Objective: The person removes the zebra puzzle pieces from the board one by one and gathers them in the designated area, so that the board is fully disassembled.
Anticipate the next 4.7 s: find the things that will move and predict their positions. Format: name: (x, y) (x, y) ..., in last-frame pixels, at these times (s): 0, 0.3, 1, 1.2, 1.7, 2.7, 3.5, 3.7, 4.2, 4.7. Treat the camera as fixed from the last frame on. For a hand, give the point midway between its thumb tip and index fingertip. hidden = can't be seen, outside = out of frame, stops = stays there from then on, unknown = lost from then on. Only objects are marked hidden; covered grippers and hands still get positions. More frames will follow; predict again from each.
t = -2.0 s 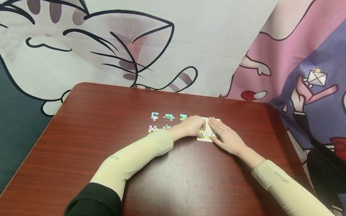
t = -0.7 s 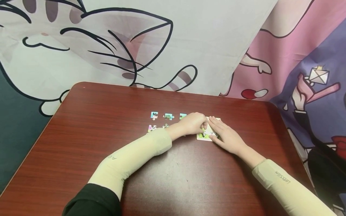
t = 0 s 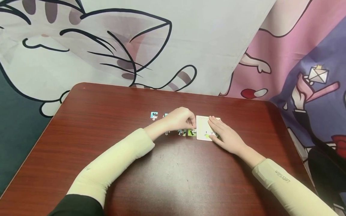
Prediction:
green corner puzzle piece with dark mark: (192, 133) (179, 136) (155, 143) (152, 145) stops
left hand: (193, 128) (180, 132) (156, 138) (152, 139) (149, 137) (153, 134) (182, 126) (190, 125) (203, 128) (207, 131)

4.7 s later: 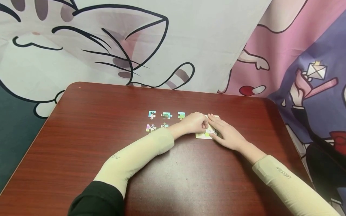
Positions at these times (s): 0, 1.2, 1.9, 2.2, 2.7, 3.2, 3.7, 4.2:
zebra legs edge puzzle piece: (207, 134) (209, 134) (209, 134) (209, 134) (209, 134) (203, 133) (185, 131) (174, 136)
left hand: (206, 130) (206, 133) (207, 133) (207, 133) (207, 135) (201, 133) (183, 132) (170, 137)

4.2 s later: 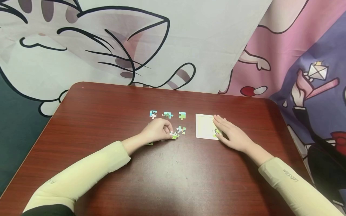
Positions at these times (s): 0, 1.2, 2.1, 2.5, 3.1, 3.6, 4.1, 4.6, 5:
zebra legs edge puzzle piece: (175, 136) (167, 141) stops
left hand: (171, 136) (163, 142) (162, 143) (164, 137) (178, 131) (194, 130) (207, 129) (212, 127) (214, 129)

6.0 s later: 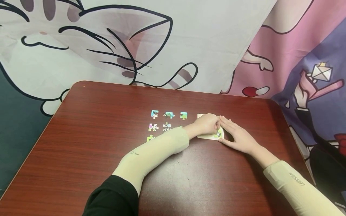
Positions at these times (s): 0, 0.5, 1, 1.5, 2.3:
green corner puzzle piece with black-white pattern: (219, 133) (219, 134) (214, 130) (197, 137) (183, 145)
left hand: (217, 130) (220, 128) (215, 125) (197, 132) (181, 139)

